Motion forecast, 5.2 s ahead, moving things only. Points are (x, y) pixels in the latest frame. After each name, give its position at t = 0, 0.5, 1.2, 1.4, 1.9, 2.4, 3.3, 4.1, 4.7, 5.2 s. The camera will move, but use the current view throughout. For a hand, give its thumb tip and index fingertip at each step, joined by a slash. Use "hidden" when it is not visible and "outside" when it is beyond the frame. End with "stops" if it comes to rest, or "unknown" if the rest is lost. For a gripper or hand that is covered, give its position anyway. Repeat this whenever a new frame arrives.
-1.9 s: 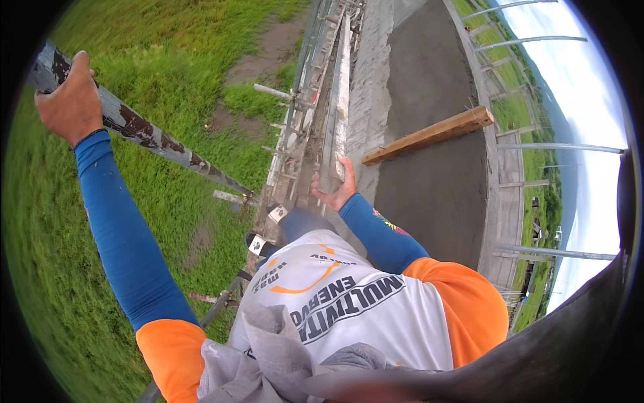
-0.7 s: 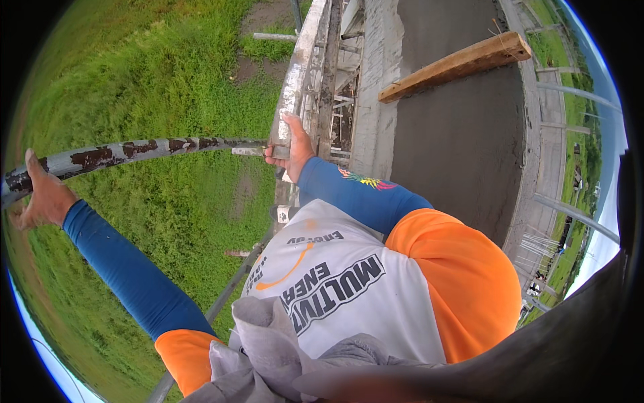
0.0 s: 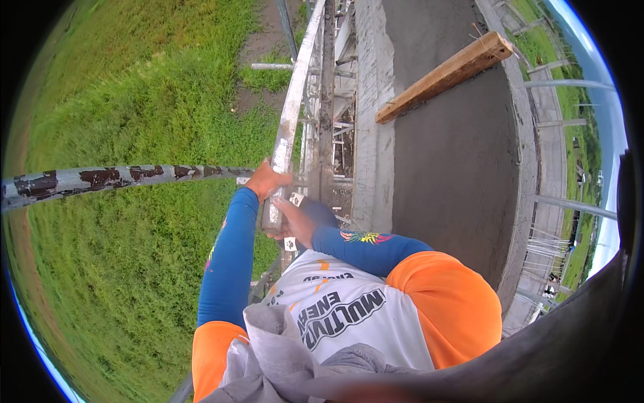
long cement-stained aluminum screed bar: (295, 96) (293, 91) (259, 157) (229, 247) (207, 347) (226, 300) (228, 326) (237, 332) (246, 377) (265, 366)
left hand: (290, 180)/(282, 166) (269, 262)/(247, 232) (230, 383)/(189, 358) outside (225, 388)/(197, 361) (235, 379)/(211, 355) outside/(207, 389) outside/(219, 391) outside outside
right hand: (276, 200)/(267, 210) (303, 128)/(277, 116) (262, 212)/(251, 204) (243, 229)/(228, 222) (247, 272)/(222, 268) (290, 145)/(272, 136) (273, 206)/(259, 200) (276, 214)/(263, 208) (262, 298)/(247, 287) (272, 342)/(261, 339)

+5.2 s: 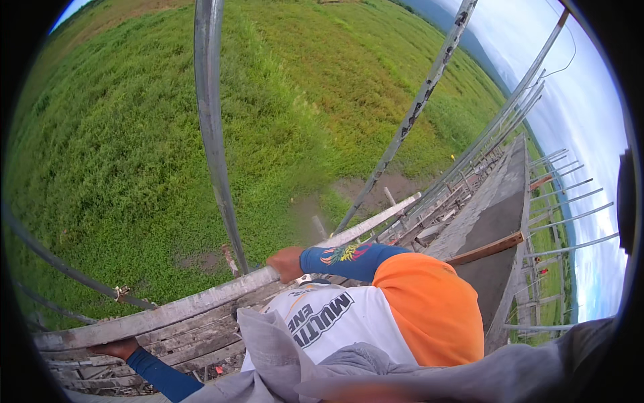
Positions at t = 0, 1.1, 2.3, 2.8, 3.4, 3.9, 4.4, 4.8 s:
long cement-stained aluminum screed bar: (247, 284) (185, 306) (134, 310) (130, 311) (133, 306) (134, 310) (133, 318) (177, 315)
left hand: (85, 344)/(88, 315) (67, 361)/(58, 316) unknown
right hand: (285, 279)/(277, 268) (280, 272)/(270, 259) (277, 279)/(264, 270) (273, 276)/(262, 264) (276, 277)/(266, 262) (270, 282)/(261, 265) (263, 277)/(255, 263) (268, 279)/(256, 268)

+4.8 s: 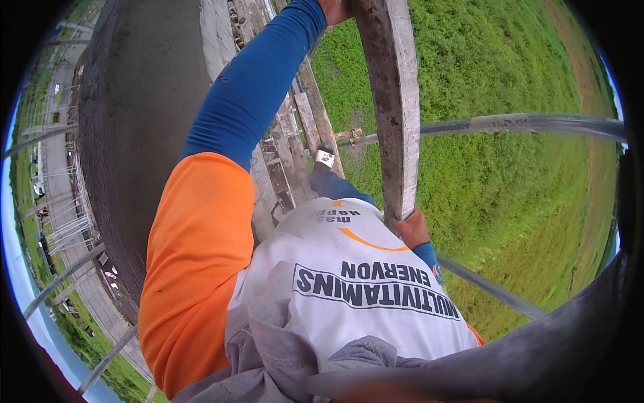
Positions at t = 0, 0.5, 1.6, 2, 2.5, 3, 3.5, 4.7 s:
long cement-stained aluminum screed bar: (397, 126) (400, 139) (416, 147) (427, 70) (424, 79) (426, 108) (409, 109) (402, 13)
left hand: outside outside (388, 179)/(409, 168) (407, 127)/(415, 133) (408, 121)/(410, 127) (413, 62)/(424, 81) (410, 66)/(397, 70) outside
right hand: (392, 219)/(400, 208) (391, 221)/(399, 208) (394, 207)/(401, 191) (404, 173)/(404, 159) (385, 216)/(397, 198) (402, 197)/(410, 188) (405, 196)/(413, 185) (413, 110)/(420, 101)

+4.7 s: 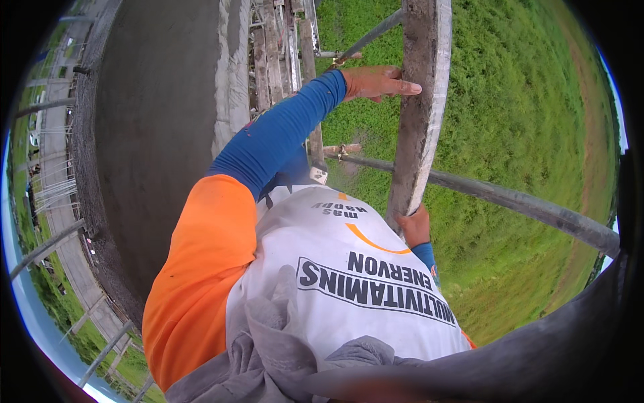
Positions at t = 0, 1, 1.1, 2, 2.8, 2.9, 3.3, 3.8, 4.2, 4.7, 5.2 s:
long cement-stained aluminum screed bar: (420, 126) (416, 149) (415, 148) (414, 136) (413, 132) (412, 129) (405, 123) (408, 120) (413, 145) (413, 138) (403, 98)
left hand: (420, 92)/(406, 72) (416, 93)/(430, 106) (415, 92)/(430, 106) (408, 83)/(425, 98) (413, 81)/(426, 96) (411, 81)/(424, 95) (406, 80)/(418, 93) (409, 80)/(423, 94) (408, 88)/(423, 96) (403, 89)/(422, 98) (399, 68)/(405, 77)
right hand: (397, 214)/(407, 202) (392, 228)/(404, 219) (392, 228)/(405, 219) (392, 225)/(404, 215) (386, 224)/(397, 213) (385, 222)/(396, 211) (383, 216)/(393, 204) (383, 217)/(395, 207) (391, 225)/(403, 216) (396, 229)/(409, 220) (390, 203)/(404, 196)

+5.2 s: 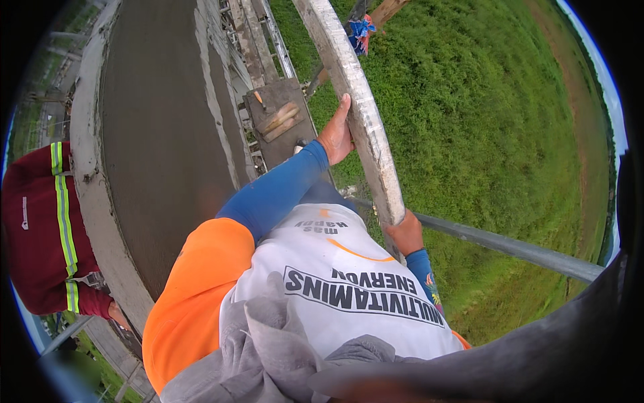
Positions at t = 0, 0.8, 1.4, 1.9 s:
long cement-stained aluminum screed bar: (364, 121) (361, 123) (364, 118) (372, 139)
left hand: (347, 93)/(362, 101) (341, 93)/(367, 104) (342, 90)/(365, 95) (352, 133)/(381, 138)

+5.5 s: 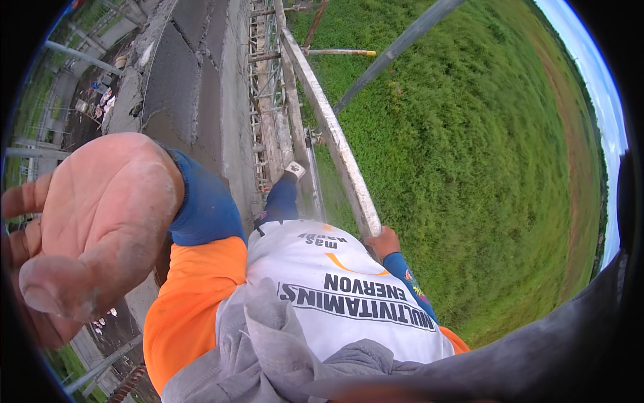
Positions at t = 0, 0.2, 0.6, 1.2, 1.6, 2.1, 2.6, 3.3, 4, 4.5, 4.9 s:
long cement-stained aluminum screed bar: (330, 126) (341, 151) (331, 144) (333, 145) (325, 149) (331, 158) (324, 163) (319, 128) (335, 135) (327, 127) (325, 121)
right hand: (368, 240)/(378, 236) (370, 243)/(381, 238) (365, 237)/(376, 231) (394, 301)/(419, 279) (403, 310)/(420, 310) (400, 292)/(413, 286) (399, 331)/(418, 310) (381, 295)/(400, 272) (353, 144)/(336, 161) (340, 129)/(332, 144) (365, 219)/(378, 192)

